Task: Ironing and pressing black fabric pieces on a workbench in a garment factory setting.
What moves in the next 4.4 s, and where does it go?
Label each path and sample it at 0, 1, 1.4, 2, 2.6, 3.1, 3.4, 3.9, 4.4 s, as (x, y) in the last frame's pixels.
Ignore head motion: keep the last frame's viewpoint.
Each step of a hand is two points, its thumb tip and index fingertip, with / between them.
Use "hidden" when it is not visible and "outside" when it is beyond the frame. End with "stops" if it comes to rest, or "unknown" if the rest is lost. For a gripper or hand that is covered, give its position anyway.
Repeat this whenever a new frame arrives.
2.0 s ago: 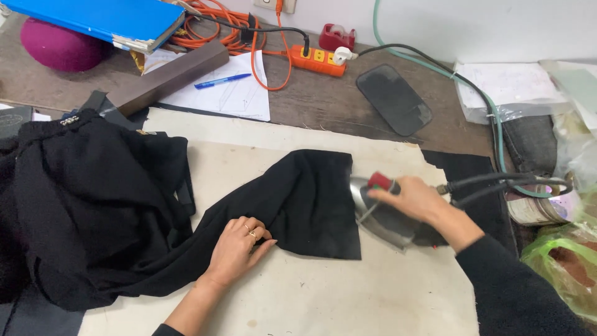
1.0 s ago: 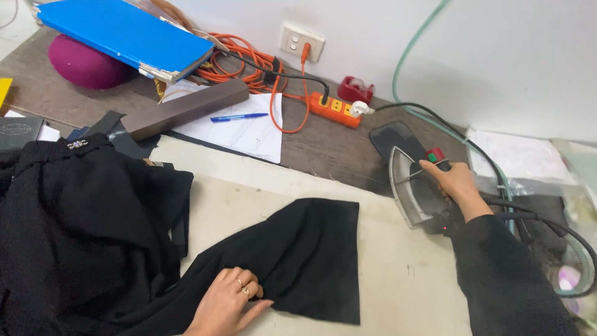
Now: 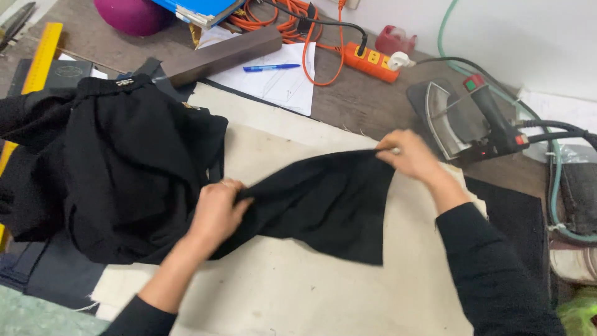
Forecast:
black trousers: (173, 191) (175, 200) (180, 200) (180, 205) (181, 209) (186, 213) (182, 192) (199, 237) (214, 226)
left hand: (249, 201)/(246, 194) (211, 306)/(208, 305) (263, 220)/(262, 202) (214, 280)/(219, 271) (193, 309)/(213, 307) (318, 236)/(341, 223) (335, 235)/(347, 233) (337, 225)/(342, 225) (317, 184)/(326, 195)
right hand: (378, 154)/(376, 148) (364, 267)/(366, 259) (345, 227)/(349, 219) (357, 220)/(362, 215) (395, 229)/(395, 212) (360, 261)/(359, 258) (368, 262)/(366, 260) (356, 285)/(354, 278) (388, 279)/(391, 280)

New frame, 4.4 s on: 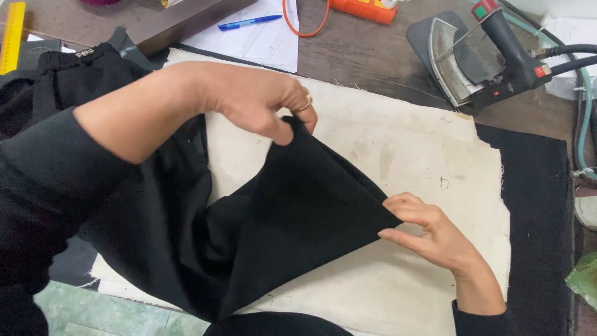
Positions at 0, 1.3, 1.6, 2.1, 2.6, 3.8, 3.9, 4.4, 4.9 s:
black trousers: (182, 191) (163, 185) (165, 186) (159, 186) (162, 187) (165, 182) (165, 180) (178, 169) (178, 169)
left hand: (285, 135)/(300, 148) (246, 213)/(236, 206) (240, 233)/(235, 226) (232, 190)/(222, 203) (249, 225)/(257, 213) (289, 147)/(295, 128) (325, 163)/(331, 138) (334, 189)/(335, 150) (339, 181)/(338, 141)
right hand: (382, 236)/(386, 237) (365, 219)/(365, 219) (368, 222)/(367, 221) (366, 226)/(364, 223) (367, 225)/(366, 224) (372, 222)/(375, 214) (364, 204)/(373, 186) (335, 232)/(347, 195) (496, 30)/(515, 28)

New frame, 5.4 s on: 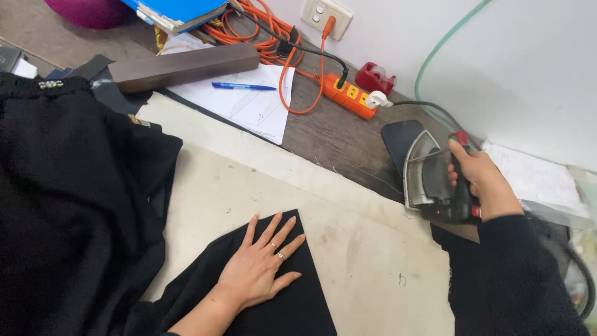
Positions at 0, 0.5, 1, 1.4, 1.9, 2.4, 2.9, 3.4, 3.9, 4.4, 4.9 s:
steam iron with black handle: (441, 180) (420, 276) (390, 294) (352, 300) (336, 287) (347, 328) (332, 275) (339, 313) (343, 298) (399, 232) (431, 179)
black trousers: (126, 224) (126, 224) (102, 251) (97, 266) (98, 248) (89, 251) (90, 248) (85, 254) (85, 252) (93, 249) (99, 251)
left hand: (301, 275)/(305, 235) (294, 265)/(308, 246) (284, 263)/(290, 271) (297, 274)/(292, 274) (228, 246)/(219, 240) (214, 260)/(201, 254) (216, 253)/(205, 253) (212, 250)/(201, 260) (213, 250)/(202, 259) (216, 245)/(204, 254) (218, 246)/(204, 255)
right hand: (449, 139)/(453, 162) (424, 240)/(433, 262) (390, 273)/(401, 287) (335, 292)/(355, 291) (320, 284)/(331, 266) (348, 335)/(351, 324) (330, 263)/(338, 253) (350, 315)/(345, 312) (345, 285)/(343, 273) (400, 210)/(414, 220) (433, 162)/(451, 179)

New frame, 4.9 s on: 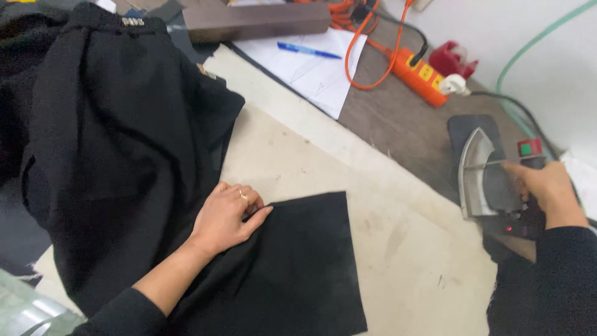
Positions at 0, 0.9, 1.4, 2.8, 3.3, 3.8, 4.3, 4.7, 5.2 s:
steam iron with black handle: (499, 182) (516, 195) (516, 195) (516, 195) (516, 195) (507, 187) (499, 195) (420, 288) (358, 255)
black trousers: (163, 191) (165, 191) (200, 213) (167, 192) (175, 188) (175, 188) (175, 188) (175, 188) (162, 193)
left hand: (270, 209)/(255, 215) (231, 270)/(228, 265) (200, 177)/(201, 183) (273, 214)/(269, 210) (325, 240)/(346, 213) (323, 237)/(337, 203) (323, 230)/(331, 193) (280, 191)/(279, 177) (254, 196)/(243, 195)
right hand: (503, 164)/(521, 186) (354, 257)/(358, 251) (445, 216)/(460, 212) (330, 284)/(352, 252) (346, 288)/(369, 257) (521, 189)/(534, 191) (508, 164)/(515, 190) (436, 258)/(453, 302) (352, 213)/(373, 233)

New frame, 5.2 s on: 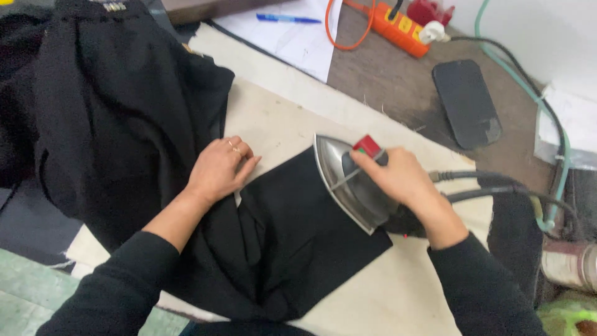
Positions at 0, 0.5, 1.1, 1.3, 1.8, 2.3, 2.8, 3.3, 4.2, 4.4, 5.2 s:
steam iron with black handle: (362, 187) (372, 221) (377, 241) (376, 225) (408, 220) (483, 132) (503, 130) (503, 130) (503, 130) (494, 124) (472, 172)
black trousers: (173, 168) (171, 165) (171, 168) (172, 167) (169, 172) (171, 177) (171, 174) (127, 153) (177, 161) stops
left hand: (258, 159)/(248, 161) (259, 160)/(248, 161) (258, 160)/(247, 161) (259, 160)/(248, 161) (255, 162)/(245, 163) (256, 162)/(243, 166) (280, 170)/(261, 172) (245, 146)/(228, 141) (301, 220)/(301, 205) (278, 180)/(261, 161) (269, 181)/(248, 189)
right hand: (352, 156)/(374, 175) (365, 196)/(388, 213) (366, 221)/(391, 242) (363, 201)/(387, 222) (393, 186)/(408, 201) (494, 94)/(502, 123) (346, 133)/(342, 118) (402, 104)/(407, 95) (489, 182)/(486, 173) (517, 115)/(525, 118) (499, 132)/(490, 167)

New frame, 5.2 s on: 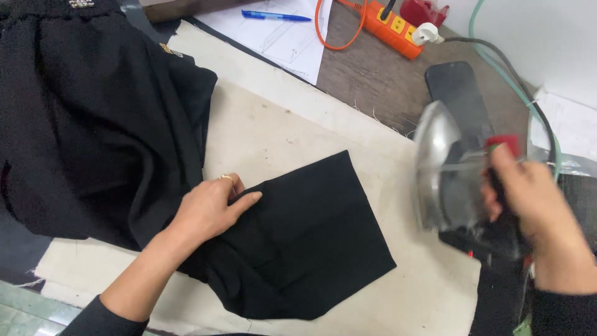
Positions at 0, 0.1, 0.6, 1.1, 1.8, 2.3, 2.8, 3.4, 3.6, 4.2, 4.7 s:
steam iron with black handle: (466, 191) (436, 224) (375, 214) (379, 227) (462, 156) (484, 133) (494, 132) stops
black trousers: (160, 173) (158, 171) (153, 175) (148, 174) (162, 170) (161, 171) (167, 175) (168, 173) (169, 175) (140, 121) (168, 157)
left hand: (257, 195)/(235, 202) (249, 191)/(232, 199) (231, 205)/(216, 210) (234, 209)/(216, 213) (235, 206)/(217, 214) (233, 205)/(220, 208) (285, 261)/(279, 242) (283, 262)/(271, 241) (267, 247)/(266, 243) (256, 202)/(274, 198) (253, 284)/(262, 276)
right hand: (494, 147)/(484, 182) (451, 180)/(463, 229) (370, 176)/(393, 200) (374, 184)/(396, 210) (471, 119)/(481, 156) (510, 96)/(540, 104) (370, 209)/(375, 202) (374, 207)/(378, 211) (421, 203)/(418, 203) (475, 166)/(464, 155) (383, 249)/(391, 262)

